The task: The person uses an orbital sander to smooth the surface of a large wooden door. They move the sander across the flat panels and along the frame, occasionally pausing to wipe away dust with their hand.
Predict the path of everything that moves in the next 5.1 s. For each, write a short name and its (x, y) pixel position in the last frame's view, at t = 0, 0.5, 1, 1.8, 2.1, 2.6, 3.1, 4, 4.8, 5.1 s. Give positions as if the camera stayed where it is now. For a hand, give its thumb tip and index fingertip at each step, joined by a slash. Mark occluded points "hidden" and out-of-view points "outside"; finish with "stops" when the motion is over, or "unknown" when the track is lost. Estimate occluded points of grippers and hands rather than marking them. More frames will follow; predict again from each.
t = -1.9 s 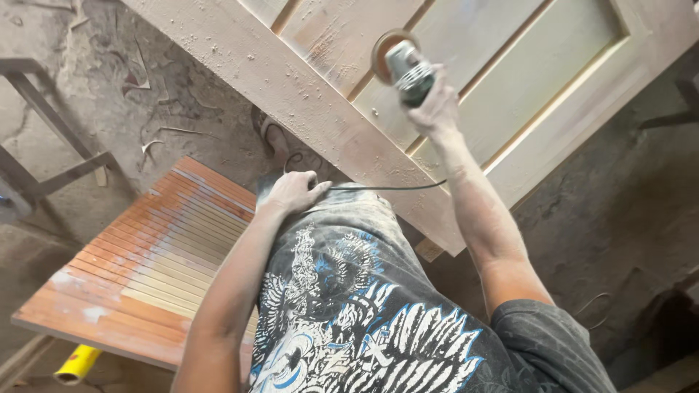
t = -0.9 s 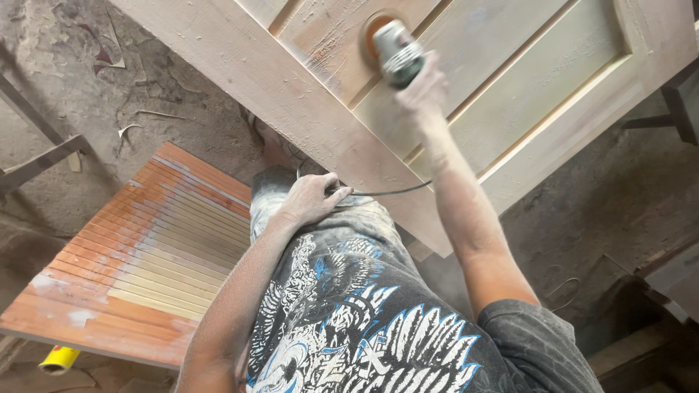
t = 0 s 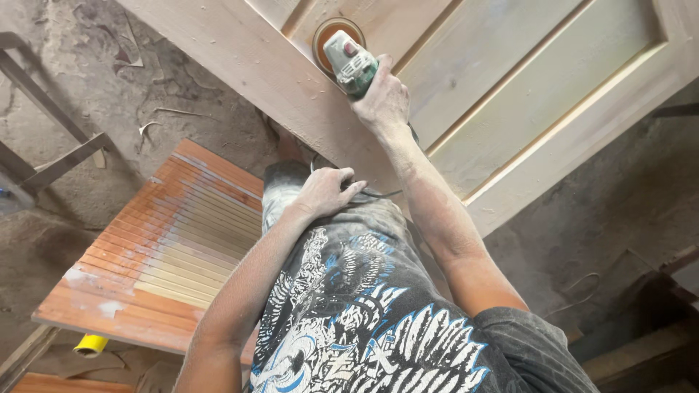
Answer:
green and silver corded disc sander: (349, 61) (373, 75) (350, 61) (335, 39) (336, 36) (328, 30) (365, 88) (426, 16) outside outside
left hand: (364, 182)/(347, 185) (362, 181)/(347, 183) (358, 189)/(342, 185) (351, 191)/(335, 190) (350, 191)/(333, 192) (351, 191)/(335, 192) (353, 189)/(337, 188) (354, 197)/(353, 179) outside outside
right hand: (352, 85)/(380, 60) (372, 106)/(397, 81) (353, 90)/(379, 67) (337, 66)/(362, 43) (337, 66)/(364, 41) (332, 63)/(357, 38) (360, 105)/(388, 81) (414, 42)/(456, 16) (388, 28)/(425, 17) (401, 7)/outside

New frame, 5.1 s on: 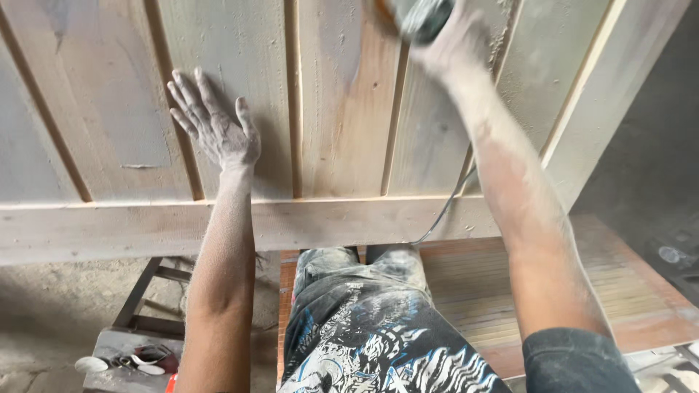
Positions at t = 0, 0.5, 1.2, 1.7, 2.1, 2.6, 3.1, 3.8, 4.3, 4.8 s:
green and silver corded disc sander: (418, 15) (424, 16) (401, 109) outside outside outside outside outside outside outside
left hand: (236, 97)/(192, 69) (233, 93)/(190, 64) (226, 85)/(186, 54) (227, 77)/(183, 42) (228, 72)/(185, 34) (235, 76)/(193, 41) (235, 73)/(196, 37) (241, 68)/(204, 32) (242, 73)/(205, 34) (238, 70)/(194, 38)
right hand: (408, 45)/outside (417, 52)/(461, 16) (406, 124)/(432, 97) outside outside outside outside outside outside (549, 8)/outside

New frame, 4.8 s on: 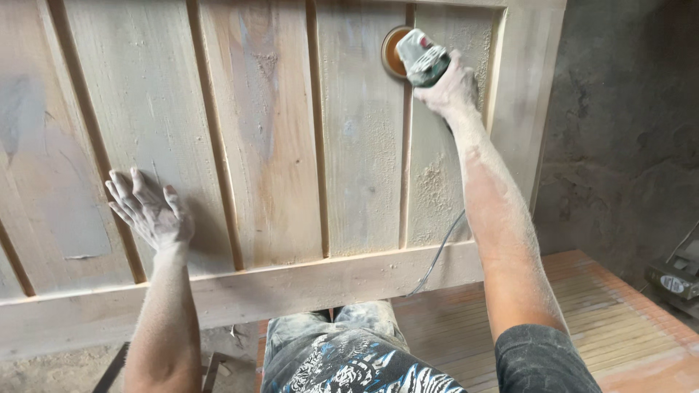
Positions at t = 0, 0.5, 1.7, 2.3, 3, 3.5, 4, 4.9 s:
green and silver corded disc sander: (422, 58) (386, 142) (395, 177) (413, 147) (389, 199) (373, 180) (369, 227) (388, 165)
left hand: (167, 184)/(127, 166) (158, 212)/(109, 211) (160, 229)/(118, 228) (164, 227)/(121, 226) (166, 221)/(125, 222) (169, 216)/(135, 214) (168, 214)/(139, 209) (168, 210)/(129, 212)
right hand: (421, 92)/(452, 57) (391, 164)/(412, 137) (397, 196)/(418, 172) (416, 172)/(438, 141) (391, 220)/(414, 197) (376, 203)/(397, 172) (375, 245)/(394, 222) (385, 182)/(404, 148)

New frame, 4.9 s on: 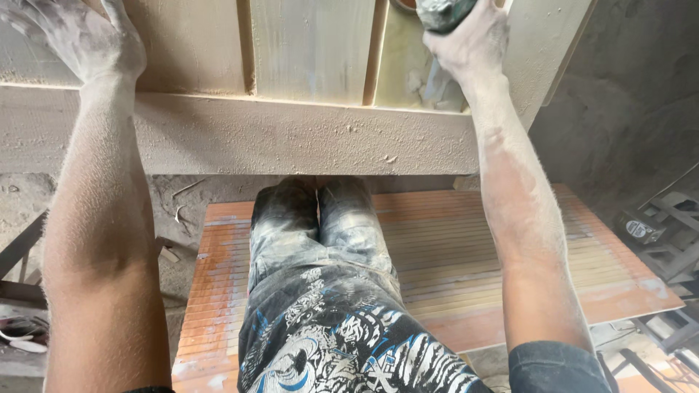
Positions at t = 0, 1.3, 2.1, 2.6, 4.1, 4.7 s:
green and silver corded disc sander: (440, 11) outside outside hidden outside (334, 40)
left hand: outside (132, 2)/outside outside outside unknown
right hand: (427, 37)/outside outside outside outside (365, 24)/outside (349, 58)/(364, 17)

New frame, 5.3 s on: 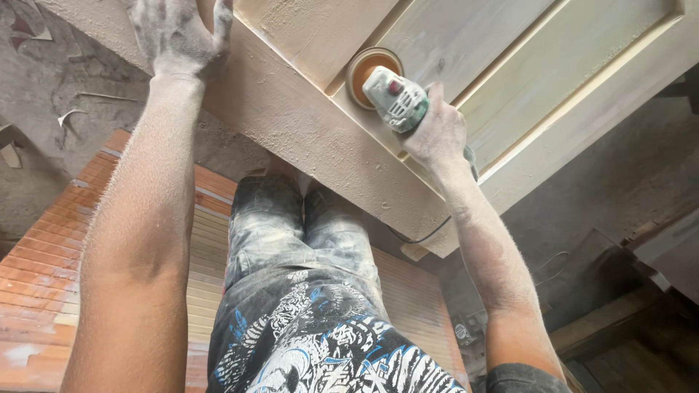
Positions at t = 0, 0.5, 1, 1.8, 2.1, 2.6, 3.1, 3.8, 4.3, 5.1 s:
green and silver corded disc sander: (393, 97) (450, 45) (390, 105) (461, 25) (416, 114) (379, 143) (404, 115) (493, 53) (478, 72) (499, 44)
right hand: (397, 122)/(427, 102) (447, 77)/(478, 58) (397, 119)/(425, 95) (460, 62)/(500, 24) (406, 150)/(438, 104) (380, 173)/(402, 126) (404, 151)/(427, 103) (492, 89)/(520, 44) (481, 105)/(505, 65) (499, 79)/(530, 32)

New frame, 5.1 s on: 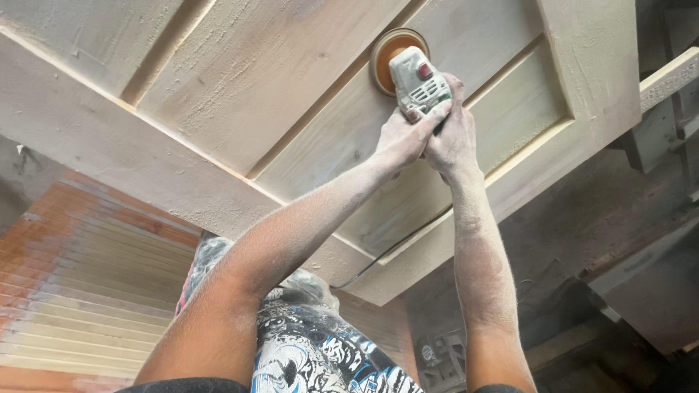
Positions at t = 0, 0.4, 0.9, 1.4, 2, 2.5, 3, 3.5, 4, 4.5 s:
green and silver corded disc sander: (416, 80) (463, 33) (505, 4) (517, 10) (478, 20) (520, 28) (377, 145) (485, 62) (342, 166) (352, 163)
left hand: (446, 105)/(422, 104) (492, 67)/(475, 73) (535, 32)/(504, 60) (539, 46)/(509, 61) (503, 56)/(485, 69) (542, 61)/(506, 72) (408, 166)/(397, 150) (512, 89)/(487, 98) (364, 190)/(357, 173) (372, 190)/(366, 175)
right hand: (416, 110)/(440, 71) (463, 68)/(484, 37) (499, 29)/(528, 6) (510, 44)/(515, 33) (472, 55)/(502, 26) (510, 55)/(515, 44) (384, 172)/(408, 129) (475, 91)/(476, 79) (342, 192)/(365, 153) (354, 192)/(369, 160)

